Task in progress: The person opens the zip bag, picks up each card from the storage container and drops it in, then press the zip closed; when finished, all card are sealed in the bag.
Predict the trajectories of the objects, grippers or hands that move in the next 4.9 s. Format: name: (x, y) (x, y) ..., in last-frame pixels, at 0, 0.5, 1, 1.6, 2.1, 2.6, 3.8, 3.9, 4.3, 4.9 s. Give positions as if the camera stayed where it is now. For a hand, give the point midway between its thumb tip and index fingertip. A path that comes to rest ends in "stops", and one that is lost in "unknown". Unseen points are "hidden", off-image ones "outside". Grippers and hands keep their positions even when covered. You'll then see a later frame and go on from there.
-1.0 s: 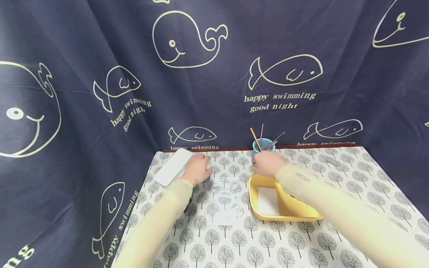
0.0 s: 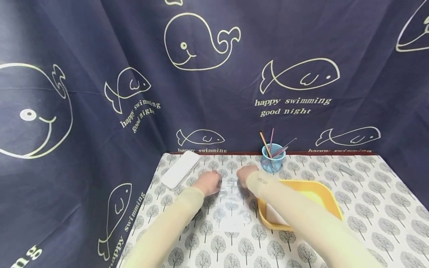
clear plastic zip bag: (232, 206) (231, 206) (231, 207) (225, 205) (231, 191) (234, 185) (238, 179) (237, 179) (239, 185) (237, 189)
left hand: (223, 187) (224, 186) (225, 186) (223, 180) (227, 176) (232, 169) (235, 160) (233, 162) (241, 174) (242, 177)

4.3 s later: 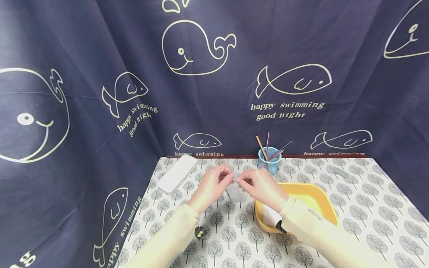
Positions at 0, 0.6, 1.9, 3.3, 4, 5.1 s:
clear plastic zip bag: (235, 188) (234, 191) stops
right hand: (241, 184) (238, 185) (235, 190) (239, 187) (238, 186) (246, 187)

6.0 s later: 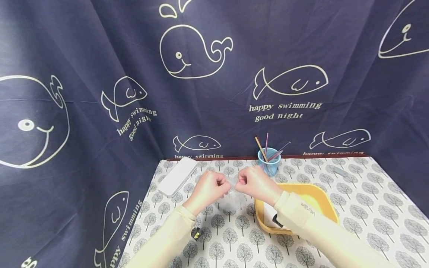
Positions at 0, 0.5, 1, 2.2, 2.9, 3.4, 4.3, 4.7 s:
left hand: (228, 189) (227, 191) (224, 193) (221, 192) (229, 185) (224, 169) (226, 175) (225, 174)
right hand: (249, 185) (251, 180) (253, 177) (256, 177) (245, 172) (245, 173) stops

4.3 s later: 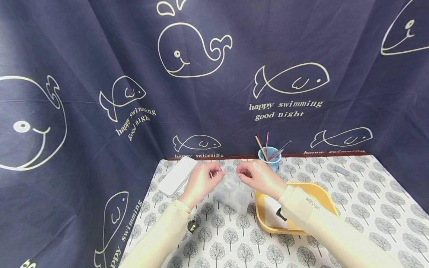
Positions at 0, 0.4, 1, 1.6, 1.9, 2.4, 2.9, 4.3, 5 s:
white card: (273, 212) (273, 212) (273, 212) (273, 212) (273, 212) (273, 212) (273, 212) (274, 206) (270, 180)
left hand: (226, 175) (225, 174) (228, 171) (230, 168) stops
right hand: (243, 175) (243, 175) (246, 175) (255, 175) (270, 178) (279, 193) (282, 207) (285, 200) (288, 180)

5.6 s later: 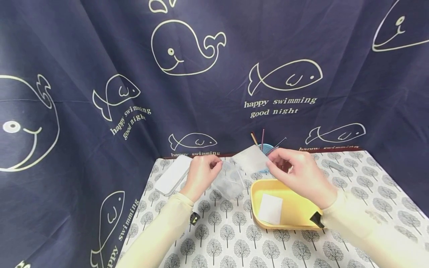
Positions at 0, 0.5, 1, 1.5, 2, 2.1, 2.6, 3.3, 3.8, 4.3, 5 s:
white card: (251, 160) (241, 170) (237, 175) (235, 182) (236, 185) (236, 185) (235, 187) stops
left hand: (225, 163) (226, 163) (229, 164) (230, 164) (233, 165) stops
right hand: (273, 165) (261, 174) (251, 173) (252, 178) (247, 181) (246, 182) (243, 185) (241, 185) (244, 179) (256, 170) (273, 192)

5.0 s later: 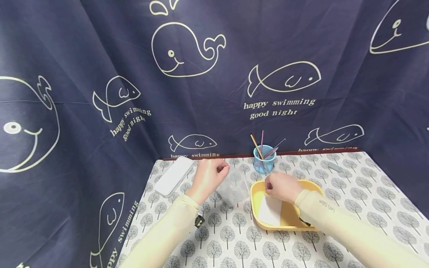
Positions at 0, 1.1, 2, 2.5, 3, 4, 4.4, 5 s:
white card: (270, 211) (270, 211) (270, 211) (269, 210) (270, 210) (264, 179) (253, 172) (248, 170)
right hand: (273, 193) (277, 207) (277, 201) (277, 202) (278, 203) (276, 173) (266, 168) (259, 166)

